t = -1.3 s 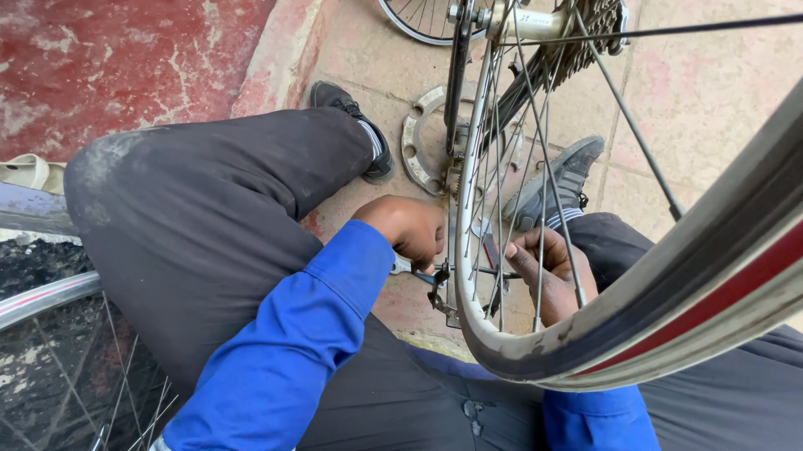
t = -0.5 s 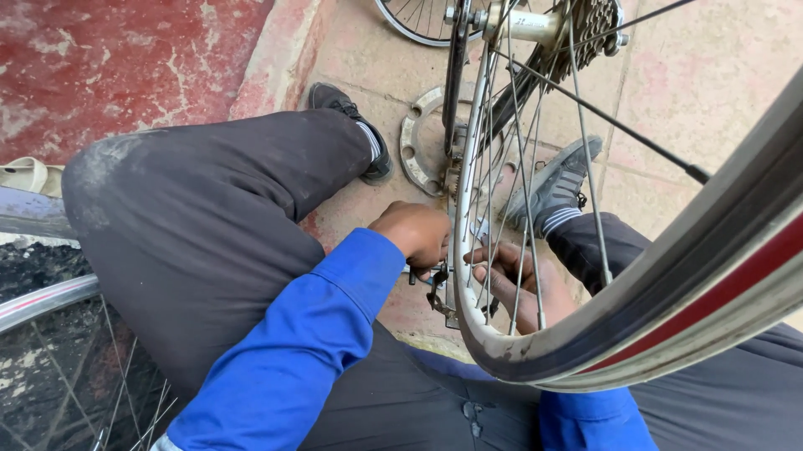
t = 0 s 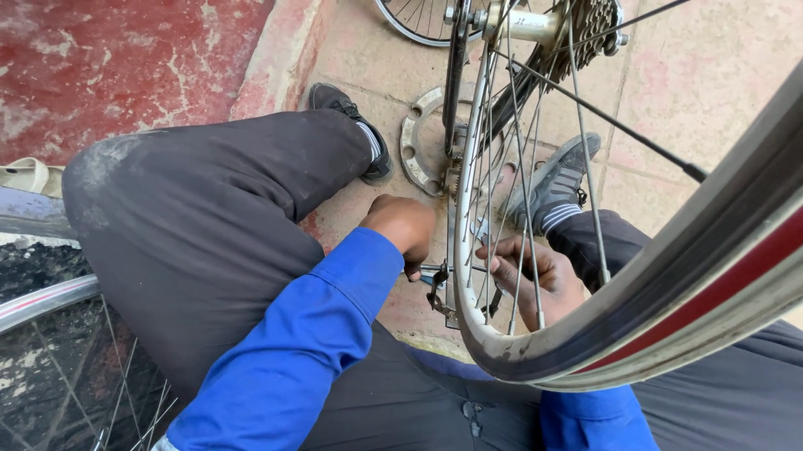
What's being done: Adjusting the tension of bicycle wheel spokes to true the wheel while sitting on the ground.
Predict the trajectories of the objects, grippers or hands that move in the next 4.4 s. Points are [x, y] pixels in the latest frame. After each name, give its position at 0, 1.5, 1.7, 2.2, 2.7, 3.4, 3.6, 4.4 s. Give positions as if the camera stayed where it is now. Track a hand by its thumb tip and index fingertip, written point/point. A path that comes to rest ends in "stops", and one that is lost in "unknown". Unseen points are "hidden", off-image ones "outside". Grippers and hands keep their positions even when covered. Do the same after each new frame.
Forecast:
round metal spoke wrench: [488, 257] hidden hidden hidden hidden hidden hidden [539, 251]
left hand: [414, 277]/[404, 263] [465, 111]/[478, 135] [471, 127]/[468, 148] [501, 147]/[500, 130] [504, 143]/[512, 116] [487, 136]/[485, 158] [475, 135]/[479, 179] [470, 178]/[472, 177]
right hand: [486, 261]/[481, 259] [541, 240]/[531, 234] [537, 240]/[529, 236] [530, 243]/[523, 240] [533, 243]/[522, 238] [525, 244]/[518, 240] [526, 244]/[520, 240] [535, 269]/[531, 230]

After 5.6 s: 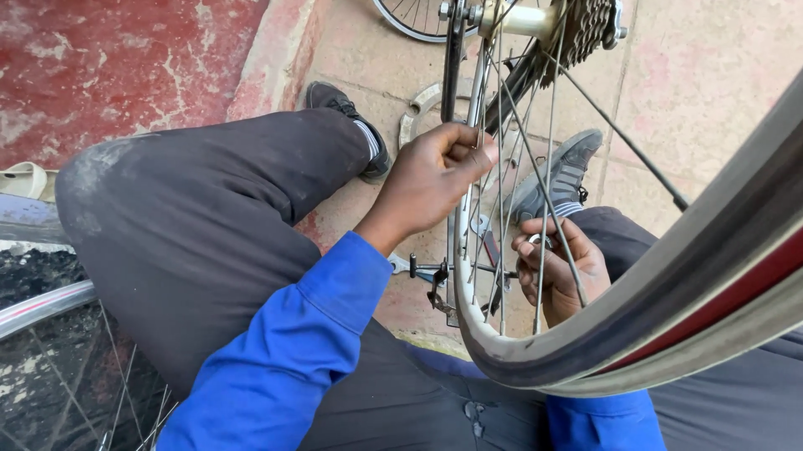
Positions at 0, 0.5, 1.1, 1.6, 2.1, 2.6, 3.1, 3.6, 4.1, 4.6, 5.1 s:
left hand: [484, 146]/[484, 149] [475, 179]/[466, 166] [493, 134]/[485, 130] [506, 149]/[508, 149] [489, 182]/[488, 188] [477, 129]/[478, 144] [488, 132]/[487, 156] [464, 156]/[464, 156] [476, 185]/[478, 189] [481, 185]/[486, 204] [473, 195]/[475, 195]
right hand: [524, 245]/[529, 227] [524, 246]/[529, 230] [521, 245]/[525, 230] [522, 247]/[528, 229] [521, 246]/[526, 233] [526, 243]/[528, 230] [526, 246]/[526, 231] [533, 256]/[529, 229] [528, 249]/[534, 212] [530, 233]/[525, 220] [547, 225]/[522, 232]

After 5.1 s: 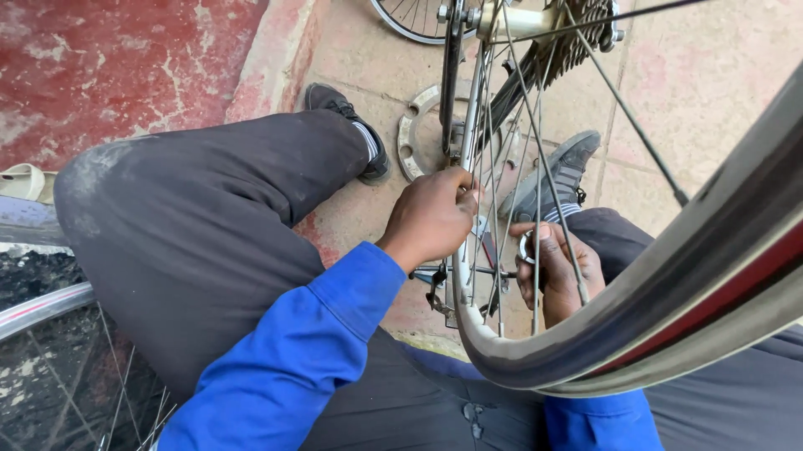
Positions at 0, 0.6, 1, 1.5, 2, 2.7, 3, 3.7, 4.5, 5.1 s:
round metal spoke wrench: [528, 247] [515, 243] [487, 263] [477, 263] [471, 262] [472, 263] [473, 267] [504, 241] [478, 259] [471, 254]
left hand: [471, 196]/[473, 196] [475, 197]/[483, 210] [475, 198]/[482, 207] [474, 197]/[481, 205] [472, 197]/[481, 202] [479, 211]/[483, 210] [478, 212]/[483, 211] [463, 192]/[467, 183] [475, 205]/[476, 207] [471, 204]/[474, 209]
right hand: [545, 226]/[521, 233] [536, 251]/[509, 213] [490, 270]/[473, 246] [470, 269]/[464, 249] [459, 271]/[461, 248] [456, 273]/[482, 236] [469, 277]/[487, 243] [495, 251]/[510, 229] [464, 277]/[480, 247] [450, 262]/[478, 256]

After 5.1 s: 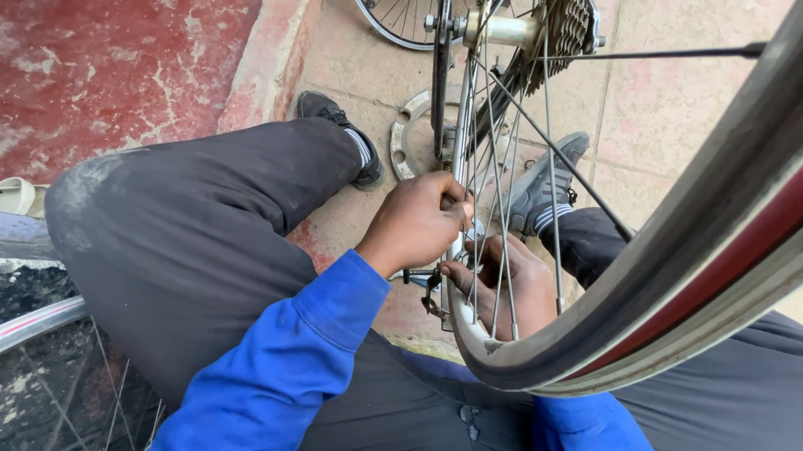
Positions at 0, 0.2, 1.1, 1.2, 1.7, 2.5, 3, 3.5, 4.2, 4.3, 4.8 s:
silver spoked bicycle rear wheel with red rim tape: [512, 31] [513, 30] [513, 34] [513, 29] [518, 31] [514, 30] [515, 31] [515, 31] [593, 36] [576, 39] [135, 188]
round metal spoke wrench: [463, 258] [463, 258] [464, 267] [465, 263] [467, 264] [477, 255] [512, 247] [475, 254] hidden hidden hidden
left hand: [462, 208]/[465, 214] [463, 209]/[467, 213] [466, 211]/[463, 217] [466, 211]/[464, 217] [466, 211]/[468, 215] [451, 203]/[459, 191] [463, 211]/[463, 210] [466, 218]/[462, 219] [511, 227]/[507, 222] [501, 230]/[500, 225] outside/[147, 421]
right hand: [442, 266]/[470, 259] [447, 274]/[460, 259] [434, 286]/[467, 260] [437, 282]/[468, 262] [451, 275]/[459, 267] [476, 254]/[485, 241] [502, 242]/[509, 231] [470, 258]/[475, 242] [493, 254]/[512, 237] [472, 263]/[488, 248] outside/[181, 446]

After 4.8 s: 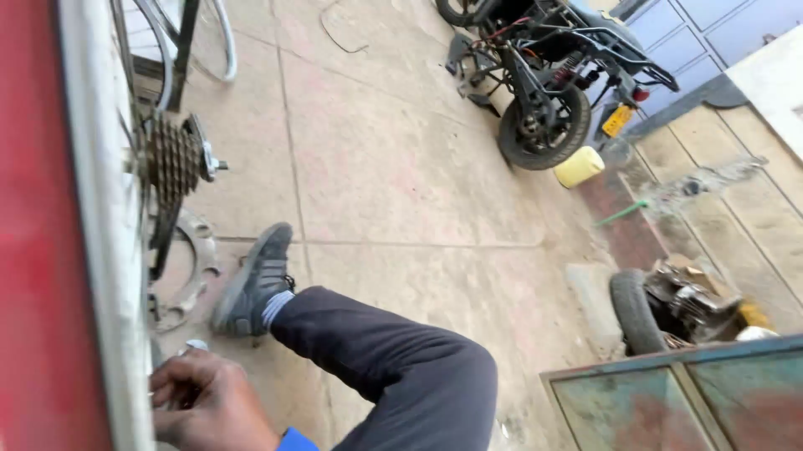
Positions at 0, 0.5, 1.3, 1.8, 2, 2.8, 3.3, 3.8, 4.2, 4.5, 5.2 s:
silver spoked bicycle rear wheel with red rim tape: [132, 163] [490, 109] [478, 99] [475, 96] [476, 97] [479, 94] [470, 96] [487, 108] [467, 110] [477, 109] [473, 101]
round metal spoke wrench: hidden hidden hidden hidden hidden [435, 286] [522, 285] [650, 285] [471, 286] [441, 295] [432, 295]
left hand: [101, 425]/[117, 383] [456, 268]/[457, 263] [429, 255]/[433, 251] [432, 257]/[432, 253] [431, 258]/[431, 254] [432, 259]/[437, 257] [423, 260]/[433, 257] [428, 252]/[432, 250] [420, 247]/[424, 246] [432, 243]/[438, 253] [431, 246]/[432, 246]
right hand: [149, 418]/[151, 400] [467, 305]/[468, 274] [416, 287]/[436, 285] [414, 289]/[435, 287] [413, 295]/[436, 286] [434, 276]/[436, 272] [622, 273]/[621, 260] [638, 299]/[648, 265] [470, 279]/[474, 266] [435, 281]/[438, 279] [442, 297]/[436, 279]

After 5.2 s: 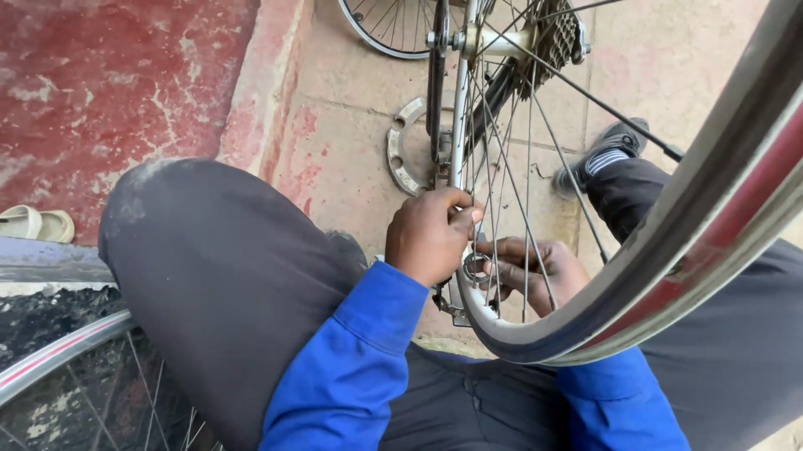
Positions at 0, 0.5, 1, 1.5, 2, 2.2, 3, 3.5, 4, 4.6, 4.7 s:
round metal spoke wrench: [477, 267] [479, 256] [481, 263] [484, 257] [477, 268] [479, 267] [479, 264] [477, 267] [479, 266] [499, 245] [497, 248]
right hand: [488, 268]/[478, 250] [479, 256]/[483, 244] [475, 269]/[482, 250] [475, 262]/[486, 259] [452, 283]/[481, 268] [447, 281]/[474, 274] [462, 274]/[470, 264] [458, 274]/[466, 261] [460, 274]/[464, 263] [490, 248]/[501, 228] [491, 251]/[500, 234]

